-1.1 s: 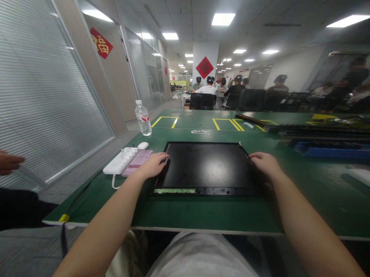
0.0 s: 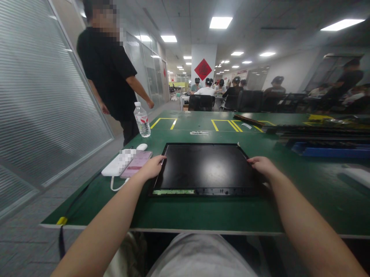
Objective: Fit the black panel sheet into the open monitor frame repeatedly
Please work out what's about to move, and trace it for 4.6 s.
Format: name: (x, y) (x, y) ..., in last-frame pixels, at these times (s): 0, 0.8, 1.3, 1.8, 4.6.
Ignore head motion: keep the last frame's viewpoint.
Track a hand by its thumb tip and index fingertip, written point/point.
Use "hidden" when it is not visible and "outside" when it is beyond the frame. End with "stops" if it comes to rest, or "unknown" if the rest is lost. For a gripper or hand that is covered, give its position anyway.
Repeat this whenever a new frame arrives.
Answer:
black panel sheet: (204, 165) (204, 162) (203, 160) (203, 158) hidden
left hand: (160, 163)/(167, 158) (165, 159)/(167, 148) (164, 157)/(162, 149) (167, 153)/(165, 148) (160, 164)/(168, 158)

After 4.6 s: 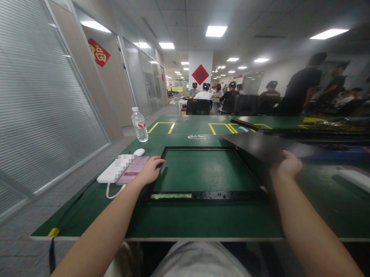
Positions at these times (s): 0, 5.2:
left hand: (158, 169)/(166, 163) (160, 154)/(159, 146)

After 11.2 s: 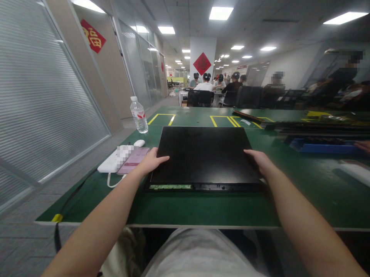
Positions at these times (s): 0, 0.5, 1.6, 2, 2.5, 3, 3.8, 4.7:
black panel sheet: (205, 154) (205, 154) (202, 154) (200, 153) (197, 153) (197, 154) (199, 157) (201, 157)
left hand: (170, 158)/(165, 152) (170, 157)/(165, 152) (170, 155)/(165, 151) (165, 150)/(162, 148) (163, 150)/(160, 149) (159, 153)/(159, 150) unknown

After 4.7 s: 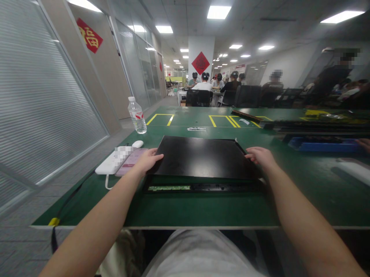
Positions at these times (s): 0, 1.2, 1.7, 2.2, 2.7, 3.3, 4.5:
right hand: (247, 152)/(246, 151) (246, 154)/(244, 155) (247, 154)/(244, 156) (249, 154)/(246, 152) (248, 162)/(242, 159) stops

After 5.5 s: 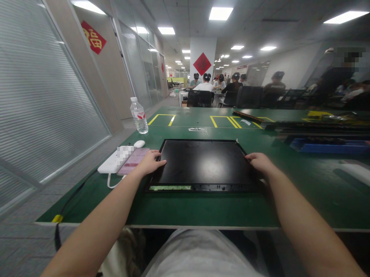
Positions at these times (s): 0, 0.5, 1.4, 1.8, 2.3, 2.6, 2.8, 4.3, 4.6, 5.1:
left hand: (167, 162)/(164, 158) (168, 163)/(163, 158) (173, 179)/(178, 163) (167, 184)/(177, 165) (161, 184)/(176, 162) (164, 183)/(176, 163) (168, 167)/(172, 158) (156, 164)/(166, 154) (157, 162)/(165, 153) (159, 156)/(162, 144)
right hand: (251, 165)/(243, 159) (251, 165)/(243, 159) (245, 161)/(238, 157) (244, 162)/(237, 157) (244, 161)/(237, 157) (244, 161)/(238, 157) (244, 161)/(238, 157) (254, 143)/(243, 140) (247, 159)/(243, 154) (250, 162)/(245, 154)

